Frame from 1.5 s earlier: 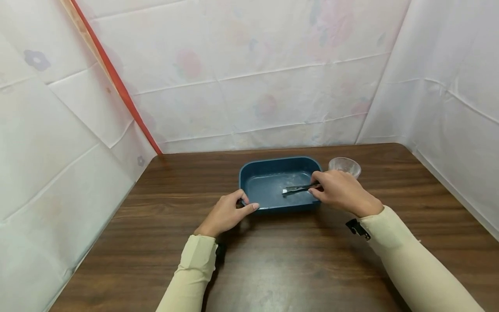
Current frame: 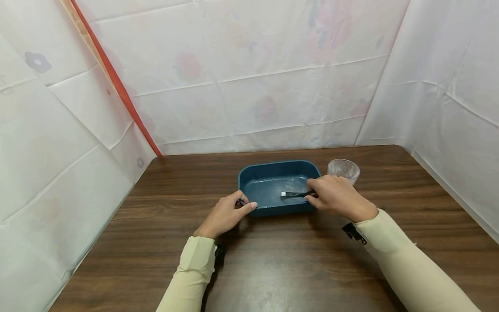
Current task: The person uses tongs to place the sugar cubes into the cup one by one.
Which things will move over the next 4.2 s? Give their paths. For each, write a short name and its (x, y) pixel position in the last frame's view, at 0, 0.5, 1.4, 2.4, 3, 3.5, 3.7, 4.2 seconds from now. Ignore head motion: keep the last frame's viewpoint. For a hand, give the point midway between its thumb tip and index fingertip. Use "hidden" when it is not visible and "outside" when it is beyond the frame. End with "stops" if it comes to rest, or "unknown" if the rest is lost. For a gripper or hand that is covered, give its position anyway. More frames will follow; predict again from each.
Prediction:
metal tongs: (301, 194) (301, 194) (301, 192) (301, 189) (305, 185) (309, 179) (314, 176) (328, 166)
white sugar cube: (283, 194) (283, 194) (285, 192) (286, 189) (290, 183) (294, 176) (299, 173) (313, 163)
right hand: (302, 198) (303, 198) (303, 195) (302, 192) (306, 188) (312, 182) (317, 179) (333, 169)

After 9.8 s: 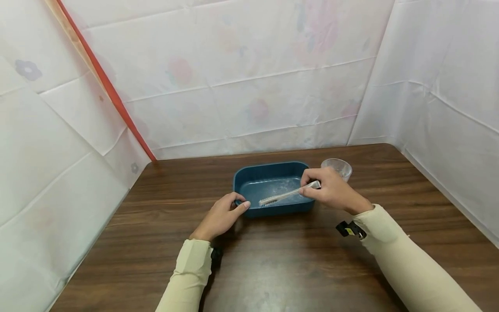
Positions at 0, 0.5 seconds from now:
metal tongs: (289, 193) (282, 216)
right hand: (295, 192) (288, 213)

